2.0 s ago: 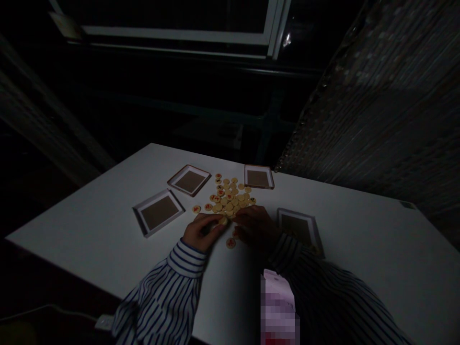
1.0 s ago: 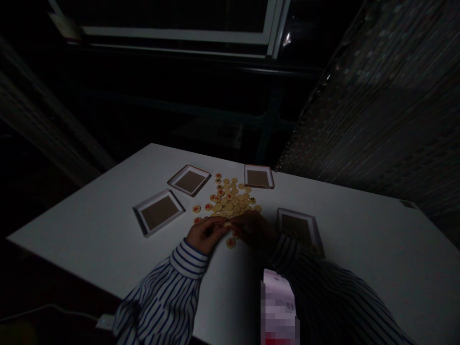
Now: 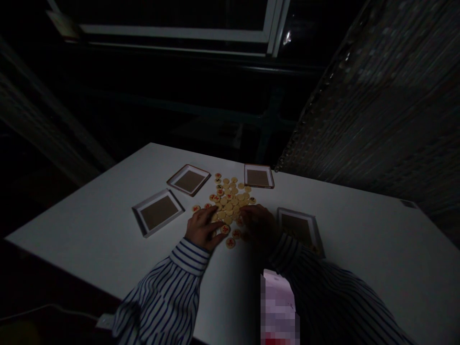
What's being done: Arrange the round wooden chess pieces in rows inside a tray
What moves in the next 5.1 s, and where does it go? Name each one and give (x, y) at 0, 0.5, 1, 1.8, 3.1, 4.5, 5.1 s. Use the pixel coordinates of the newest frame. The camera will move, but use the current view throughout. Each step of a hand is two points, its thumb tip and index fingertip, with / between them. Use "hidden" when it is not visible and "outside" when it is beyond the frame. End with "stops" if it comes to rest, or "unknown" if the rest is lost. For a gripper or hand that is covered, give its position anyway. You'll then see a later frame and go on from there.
left hand: (224, 235)/(224, 224) (225, 237)/(226, 226) (225, 229)/(225, 217) (221, 206)/(223, 202) (223, 209)/(225, 205) (234, 212)/(235, 209) (234, 212)/(234, 210)
right hand: (244, 212)/(240, 212) (242, 217)/(242, 218) (245, 215)/(243, 214) (236, 220)/(237, 217) (236, 221)/(239, 220) (242, 211)/(240, 216) (236, 216)/(235, 212)

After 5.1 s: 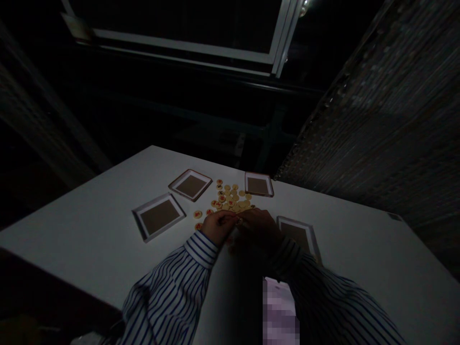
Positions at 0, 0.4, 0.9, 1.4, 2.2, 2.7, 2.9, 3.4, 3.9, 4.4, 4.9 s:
round wooden chess piece with black character: hidden hidden hidden hidden hidden hidden hidden (237, 211) (233, 215) (232, 216) (212, 213)
left hand: (236, 219)/(237, 217) (227, 211)/(228, 210) (218, 206)/(219, 204) (216, 205)/(217, 204) (216, 207)/(217, 205) (217, 207)/(217, 205) (217, 208)/(217, 205) (220, 209)/(221, 206) (232, 221)/(233, 210) (233, 221)/(233, 212) (213, 218)/(211, 209)
right hand: (239, 223)/(237, 219) (248, 229)/(251, 229) (253, 239)/(251, 233) (250, 241)/(249, 234) (240, 220)/(240, 216) (238, 217)/(239, 216) (239, 217)/(240, 217) (241, 214)/(240, 213) (240, 212)/(237, 214) (238, 212)/(234, 214) (243, 209)/(240, 210)

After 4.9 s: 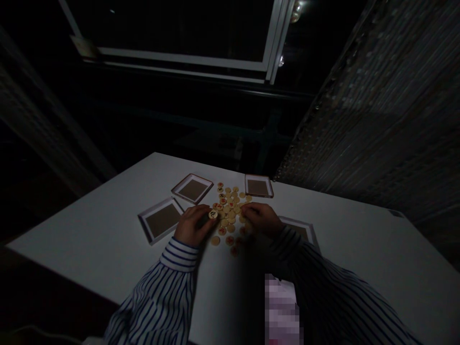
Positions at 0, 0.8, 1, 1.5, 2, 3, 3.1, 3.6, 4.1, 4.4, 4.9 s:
round wooden chess piece with black character: (213, 215) (194, 234) (195, 235) hidden hidden hidden hidden hidden hidden hidden hidden
round wooden chess piece with red character: hidden hidden hidden hidden hidden (218, 205) (217, 206) (216, 211) (206, 215) (207, 217) (207, 221)
left hand: (214, 220)/(212, 211) (195, 237)/(195, 232) (195, 239)/(194, 233) (198, 234)/(198, 224) (211, 214)/(213, 210) (213, 217)/(215, 211) (216, 219)/(216, 210) (220, 219)/(218, 210) (210, 217)/(208, 212) (209, 220)/(209, 216) (210, 222)/(206, 218)
right hand: (243, 210)/(240, 211) (242, 212)/(239, 214) (243, 213)/(240, 214) (236, 216)/(234, 214) (224, 217)/(222, 216) (222, 209)/(221, 205) (221, 208)/(220, 205) (219, 211)/(219, 210) (225, 209)/(225, 207) (233, 209)/(232, 208) (236, 213)/(233, 212)

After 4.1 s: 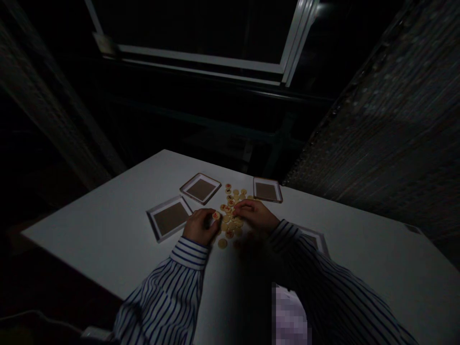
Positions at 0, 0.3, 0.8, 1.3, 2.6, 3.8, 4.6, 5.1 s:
round wooden chess piece with black character: hidden hidden hidden hidden (248, 214) (251, 218) (269, 226) (286, 235)
left hand: (219, 219)/(216, 213) (217, 221)/(216, 217) (218, 223)/(213, 219) (218, 224)/(213, 219) (230, 219)/(227, 213) (253, 223)/(250, 213) (271, 232)/(267, 221) (286, 241)/(285, 231)
right hand: (235, 212)/(235, 210) (242, 212)/(241, 211) (245, 217)/(242, 215) (241, 221)/(241, 216) (250, 213)/(246, 215) (265, 213)/(260, 216) (306, 222)/(296, 221) (312, 240)/(304, 237)

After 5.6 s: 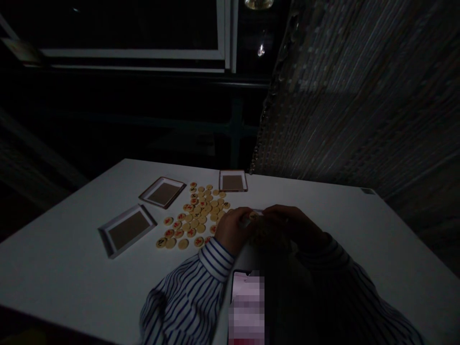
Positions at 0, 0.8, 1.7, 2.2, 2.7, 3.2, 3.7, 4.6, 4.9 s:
left hand: (254, 221)/(254, 214) (263, 234)/(265, 223) (261, 230)/(263, 226) (259, 228)/(261, 224) (260, 228)/(261, 225) (260, 228)/(262, 225) (254, 228)/(257, 225) (262, 238)/(269, 230) (261, 238)/(268, 230)
right hand: (268, 219)/(263, 216) (269, 225)/(264, 222) (269, 230)/(263, 225) (266, 234)/(263, 230) (266, 234)/(262, 228) (266, 234)/(262, 228) (274, 232)/(274, 228) (271, 236)/(273, 234) (273, 237)/(276, 237)

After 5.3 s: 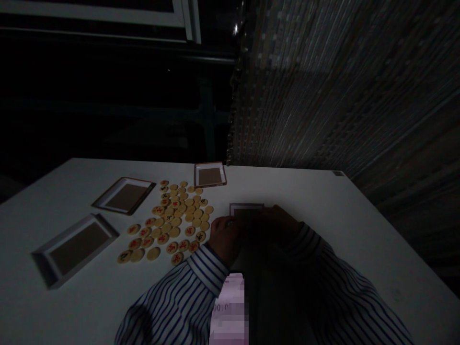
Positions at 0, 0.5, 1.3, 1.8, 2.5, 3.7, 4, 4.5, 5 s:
round wooden chess piece with black character: (201, 236) (201, 236) (201, 236) (201, 236) hidden (201, 235) (201, 235) (201, 230) (226, 216)
left hand: (241, 233)/(249, 224) (242, 233)/(249, 224) (226, 239)/(230, 228) (231, 249)/(235, 237) (199, 247)/(202, 237) (203, 240)/(199, 232) (202, 238)/(200, 229) (204, 235)/(200, 225) (229, 220)/(225, 210)
right hand: (253, 230)/(257, 230) (252, 230)/(256, 229) (274, 227)/(267, 219) (271, 231)/(262, 225) (267, 227)/(262, 219) (227, 241)/(220, 233) (227, 241)/(220, 233) (233, 236)/(227, 231) (260, 226)/(252, 221)

